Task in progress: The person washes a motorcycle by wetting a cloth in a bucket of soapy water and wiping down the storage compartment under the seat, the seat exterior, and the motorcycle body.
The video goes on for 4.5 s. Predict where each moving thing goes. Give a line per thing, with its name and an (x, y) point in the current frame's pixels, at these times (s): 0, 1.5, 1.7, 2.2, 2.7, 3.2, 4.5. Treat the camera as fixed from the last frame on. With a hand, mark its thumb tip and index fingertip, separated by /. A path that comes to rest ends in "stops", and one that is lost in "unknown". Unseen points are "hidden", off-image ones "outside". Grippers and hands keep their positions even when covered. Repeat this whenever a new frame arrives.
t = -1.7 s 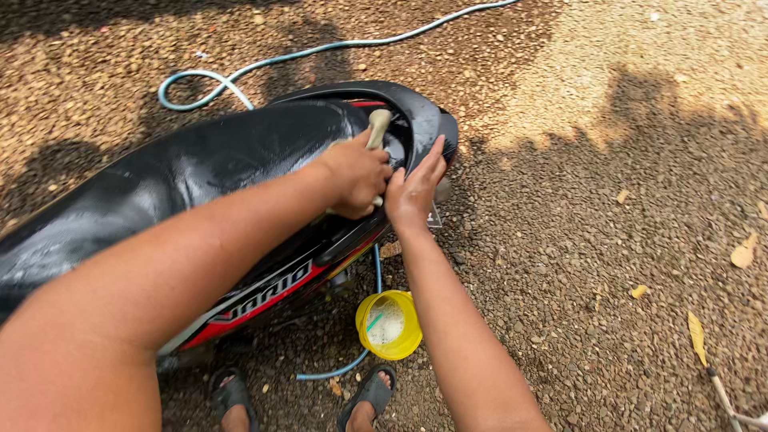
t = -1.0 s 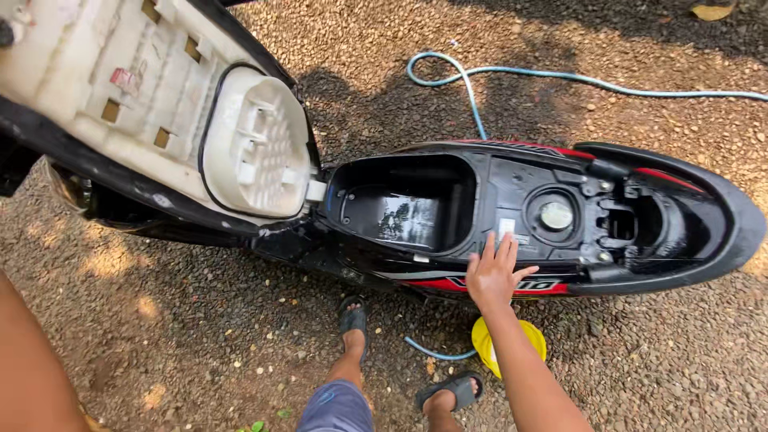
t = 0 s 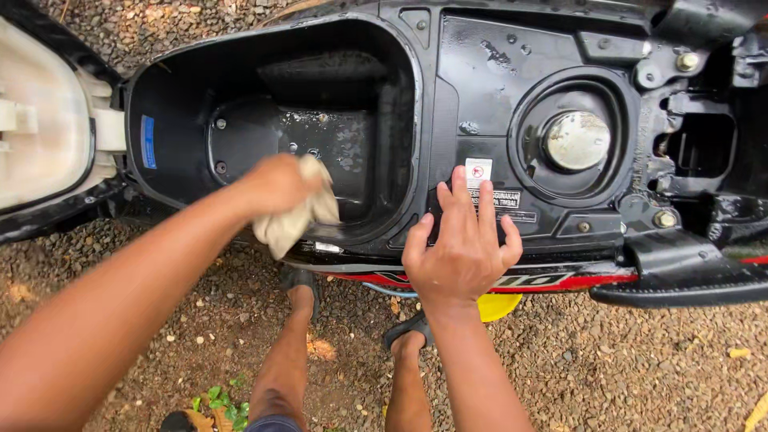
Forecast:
beige cloth: (298, 214) (332, 232) (322, 236) (328, 249) (546, 346) (506, 269) (463, 318)
black motorcycle seat: (42, 126) (42, 126) (42, 126) (42, 126) hidden hidden outside
yellow bucket: (494, 305) (494, 305) (494, 305) (494, 305) (494, 305) (515, 268) (484, 254)
left hand: (320, 187)/(303, 196) (370, 220)/(365, 232) (344, 218)/(331, 235) (332, 204)/(329, 211) (544, 322)/(533, 304) (490, 273)/(483, 259) unknown
right hand: (432, 216)/(444, 188) (423, 232)/(448, 199) (424, 237)/(448, 202) (427, 224)/(451, 184) (562, 330)/(557, 316) (506, 280)/(517, 265) (478, 340)/(477, 271)

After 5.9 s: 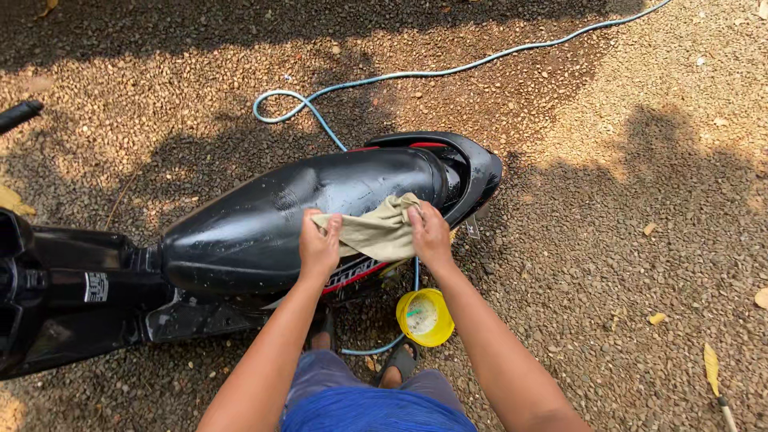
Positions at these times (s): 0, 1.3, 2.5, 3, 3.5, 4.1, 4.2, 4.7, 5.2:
beige cloth: (377, 230) (404, 159) (359, 161) (440, 195) (383, 234) (344, 241) (354, 239) (409, 239) (430, 184)
left hand: (338, 215)/(328, 218) (439, 168)/(445, 152) (365, 165)/(365, 161) (431, 219)/(447, 187) (385, 243)/(400, 221) (326, 233)/(335, 223) (336, 228)/(343, 220) (368, 217)/(369, 211) (458, 200)/(442, 181)
right hand: (412, 209)/(412, 207) (437, 159)/(443, 147) (357, 157)/(362, 155) (451, 201)/(454, 184) (400, 244)/(395, 203) (360, 251)/(363, 225) (379, 241)/(380, 220) (472, 229)/(461, 216) (455, 191)/(454, 186)

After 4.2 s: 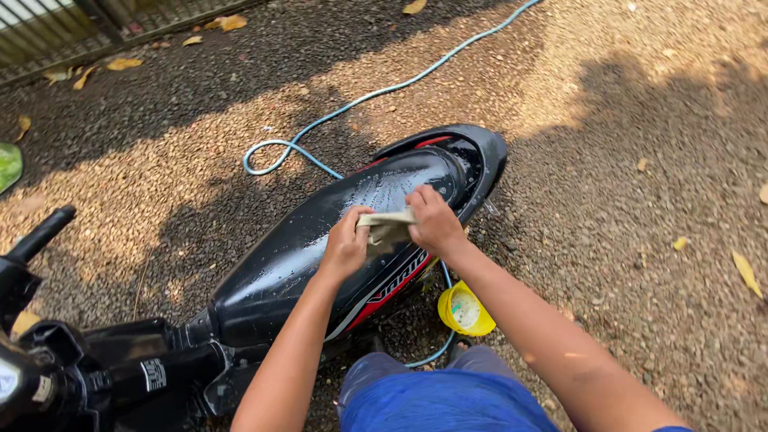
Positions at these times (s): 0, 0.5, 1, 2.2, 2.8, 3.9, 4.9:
beige cloth: (386, 228) (439, 217) (437, 165) (435, 191) (383, 211) (172, 252) (167, 371)
black motorcycle seat: (330, 246) (330, 246) (330, 246) (330, 246) (319, 212) (149, 212) (22, 320)
left hand: (367, 221)/(371, 212) (395, 204)/(394, 197) (470, 173)/(448, 159) (432, 204)/(429, 187) (356, 233)/(361, 219) (166, 245)/(94, 212) (136, 389)/(119, 359)
right hand: (412, 225)/(408, 202) (498, 192)/(483, 182) (462, 167)/(458, 164) (438, 202)/(438, 204) (432, 156)/(448, 124) (269, 115)/(251, 74) (190, 354)/(158, 321)

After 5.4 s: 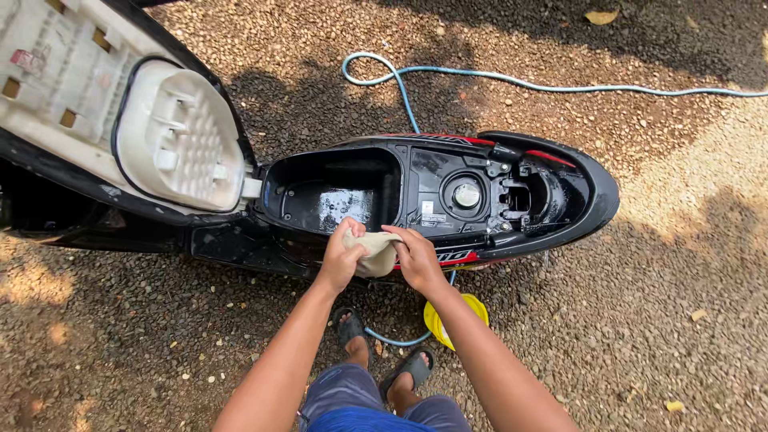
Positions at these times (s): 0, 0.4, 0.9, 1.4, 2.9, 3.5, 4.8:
beige cloth: (376, 252) (435, 249) (468, 333) (477, 339) (377, 268) (415, 205) (232, 169)
black motorcycle seat: (120, 114) (120, 114) (120, 114) (120, 114) (120, 114) (120, 114) (316, 41)
yellow bucket: (456, 319) (456, 319) (456, 319) (486, 335) stops
left hand: (363, 250)/(355, 237) (433, 260)/(429, 242) (478, 319)/(468, 310) (479, 323)/(477, 313) (350, 293)/(349, 282) (447, 196)/(441, 167) (246, 189)/(241, 173)
right hand: (393, 243)/(384, 228) (455, 249)/(441, 235) (501, 368)/(498, 368) (490, 369)/(502, 363) (427, 272)/(427, 249) (471, 205)/(480, 197) (242, 141)/(264, 118)

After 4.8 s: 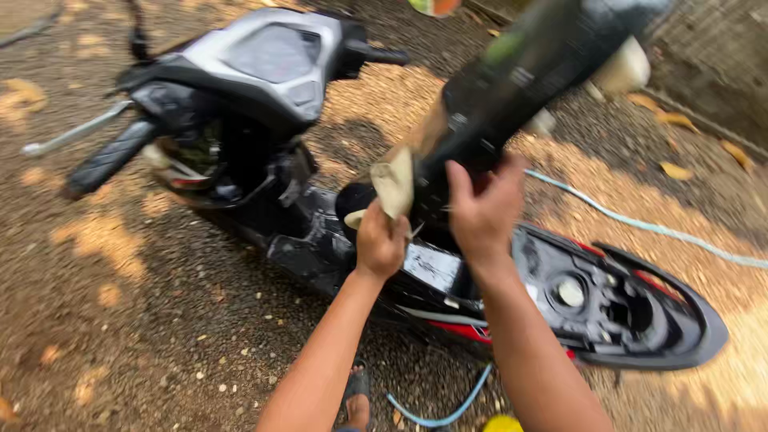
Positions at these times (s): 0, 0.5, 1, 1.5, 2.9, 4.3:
beige cloth: (390, 187) (486, 275) (596, 266) (596, 242) (402, 255) (498, 281)
black motorcycle seat: (516, 90) (515, 252) stops
left hand: (400, 213)/(394, 194) (475, 281)/(488, 264) (618, 313)/(636, 294) (628, 282)/(633, 264) (428, 262)/(406, 243) (542, 279)/(531, 254)
right hand: (451, 166)/(487, 150) (585, 313)/(577, 324) (640, 297)/(663, 291) (628, 295)/(646, 287) (416, 226)/(426, 195) (621, 317)/(664, 301)

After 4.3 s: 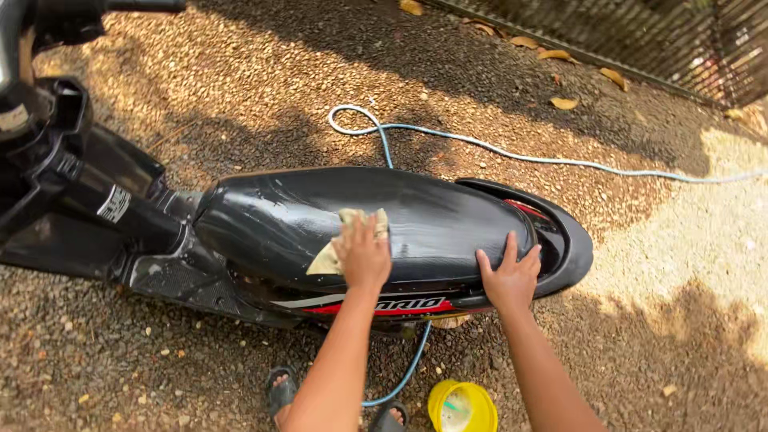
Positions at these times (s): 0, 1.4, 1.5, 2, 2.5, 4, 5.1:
beige cloth: (346, 244) (33, 109) (22, 102) (161, 215) (299, 282) (372, 233) (382, 229)
black motorcycle seat: (360, 228) (154, 83) (155, 84) (99, 180) stops
left hand: (388, 232)/(377, 209) (69, 127)/outside (61, 120)/outside (165, 222)/(145, 188) (337, 251)/(334, 275) (326, 226)/(334, 214) (395, 257)/(398, 246)
right hand: (478, 255)/(514, 231) outside outside (226, 210)/(231, 190) (353, 245)/(366, 217) (412, 242)/(418, 236) (404, 258)/(409, 238)

